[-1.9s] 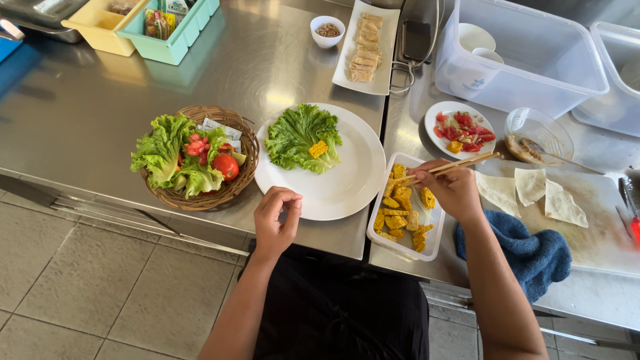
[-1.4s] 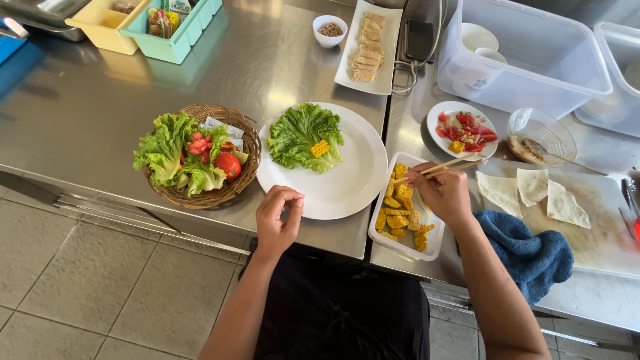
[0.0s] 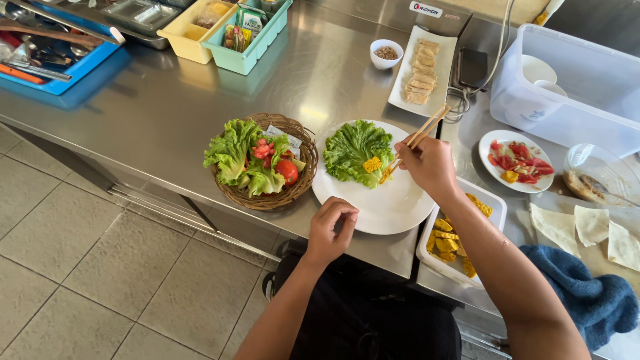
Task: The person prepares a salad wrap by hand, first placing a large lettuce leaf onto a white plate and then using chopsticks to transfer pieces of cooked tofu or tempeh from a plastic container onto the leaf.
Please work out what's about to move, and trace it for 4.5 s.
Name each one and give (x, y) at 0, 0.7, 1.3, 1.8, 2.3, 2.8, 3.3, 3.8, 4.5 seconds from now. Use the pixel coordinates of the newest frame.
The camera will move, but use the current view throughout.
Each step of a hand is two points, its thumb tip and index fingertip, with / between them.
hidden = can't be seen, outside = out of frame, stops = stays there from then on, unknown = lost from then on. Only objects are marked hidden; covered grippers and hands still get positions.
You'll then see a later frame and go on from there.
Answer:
pair of wooden chopsticks: (417, 139) (399, 128) (407, 121) (406, 127) (409, 135) (439, 127) (523, 184) (521, 200) (518, 198)
right hand: (400, 146)/(401, 147) (385, 140)/(390, 146) (388, 133)/(392, 136) (387, 138)/(390, 139) (390, 148)/(394, 151) (415, 140)/(414, 139) (497, 183)/(492, 183) (487, 195)/(485, 193) (486, 191)/(482, 189)

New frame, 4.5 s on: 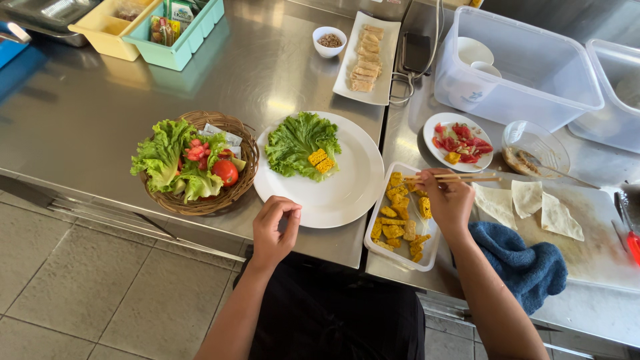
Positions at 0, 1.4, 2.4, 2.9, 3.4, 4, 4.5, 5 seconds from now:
pair of wooden chopsticks: (454, 178) (373, 135) (375, 125) (368, 127) (364, 132) (358, 139) (371, 140) (372, 140)
yellow tempeh slice: (410, 184) (319, 159) (326, 145) (324, 145) (320, 148) (317, 156) (323, 158) (322, 159)
right hand: (425, 174)/(422, 173) (354, 134)/(350, 139) (354, 124)/(352, 126) (348, 126)/(347, 127) (341, 130)/(341, 131) (336, 139)/(336, 139) (353, 139)/(350, 140) (353, 139)/(351, 139)

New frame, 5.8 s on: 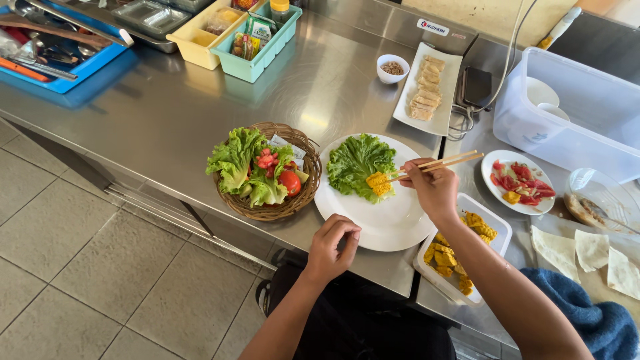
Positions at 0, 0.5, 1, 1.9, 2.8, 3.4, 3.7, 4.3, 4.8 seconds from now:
pair of wooden chopsticks: (435, 167) (477, 172) (569, 238) (534, 234) (530, 302) (524, 294) (542, 294) (554, 275) (560, 271)
small yellow tempeh piece: hidden hidden hidden (464, 238) (486, 258) (486, 250) (493, 245) (487, 245) (482, 235)
left hand: (356, 231)/(357, 229) (359, 232)/(360, 230) (361, 230)/(360, 229) (370, 240)/(366, 232) (373, 238)/(369, 230) (373, 238)/(369, 231) (371, 237)/(368, 232) (369, 236)/(367, 232) (362, 233)/(359, 229)
right hand: (410, 166)/(407, 164) (454, 166)/(448, 166) (543, 224)/(537, 222) (506, 226)/(502, 224) (499, 274)/(507, 269) (497, 269)/(503, 266) (511, 264)/(519, 260) (517, 251)/(518, 251) (526, 246)/(524, 244)

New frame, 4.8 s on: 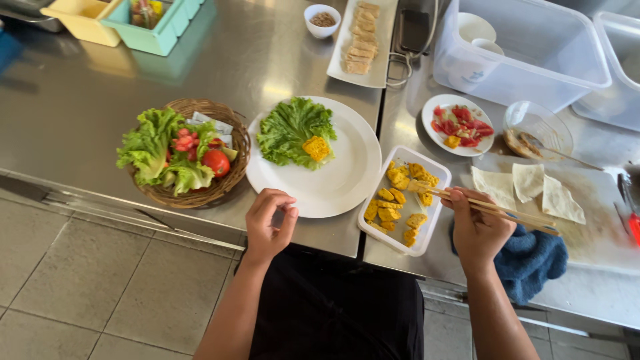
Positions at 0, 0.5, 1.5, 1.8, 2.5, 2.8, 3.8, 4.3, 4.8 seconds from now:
pair of wooden chopsticks: (487, 209) (418, 164) (382, 146) (378, 149) (363, 170) (343, 188) (354, 177) (382, 137) (375, 131)
small yellow tempeh piece: (416, 186) (355, 158) (337, 143) (334, 143) (333, 140) (324, 147) (314, 151) (315, 153) (319, 153)
left hand: (295, 204)/(292, 201) (294, 202)/(292, 199) (321, 159)/(307, 148) (318, 156)/(309, 148) (316, 155)/(308, 146) (310, 162)/(304, 149) (309, 181)/(302, 175) stops
right hand: (456, 190)/(455, 189) (387, 157)/(388, 154) (354, 144)/(355, 140) (350, 147)/(350, 141) (340, 159)/(341, 150) (338, 176)/(326, 166) (331, 174)/(325, 166) (364, 139)/(361, 136) (354, 138)/(352, 137)

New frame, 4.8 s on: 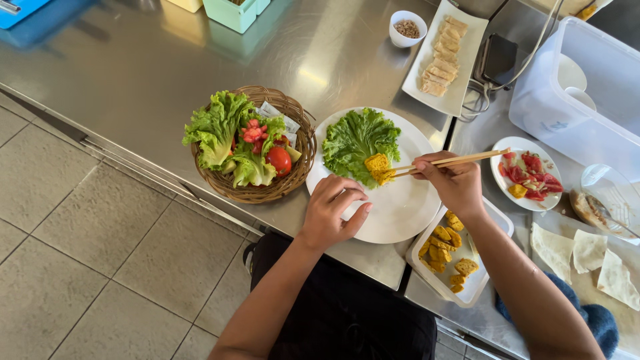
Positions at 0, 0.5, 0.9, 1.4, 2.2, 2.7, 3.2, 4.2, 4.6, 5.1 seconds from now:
pair of wooden chopsticks: (446, 162) (452, 157) (449, 160) (409, 227) (450, 182) (449, 180) (444, 196) (436, 197) (430, 195) (440, 195)
small yellow tempeh piece: (386, 176) (392, 178) (397, 164) (385, 173) (384, 178) (382, 178) (384, 181) stops
right hand: (421, 164)/(418, 162) (426, 158)/(422, 158) (426, 159)/(426, 156) (404, 215)/(390, 205) (424, 183)/(423, 181) (423, 176)/(421, 172) (417, 189)/(414, 184) (411, 188)/(411, 182) (404, 186)/(403, 181) (416, 189)/(415, 183)

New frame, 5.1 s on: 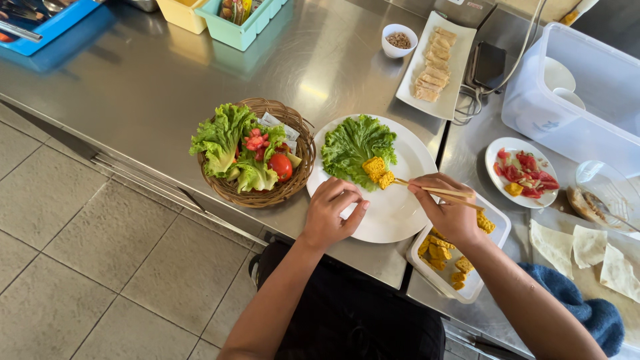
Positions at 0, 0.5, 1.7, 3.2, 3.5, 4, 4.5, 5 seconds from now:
pair of wooden chopsticks: (437, 192) (425, 151) (440, 161) (434, 197) (435, 193) (435, 191) (437, 192) (452, 168)
right hand: (414, 187)/(413, 182) (400, 152)/(400, 147) (413, 160)/(413, 158) (409, 199)/(408, 193) (409, 194)/(407, 188) (410, 192)/(408, 188) (412, 190)/(411, 185) (431, 169)/(429, 164)

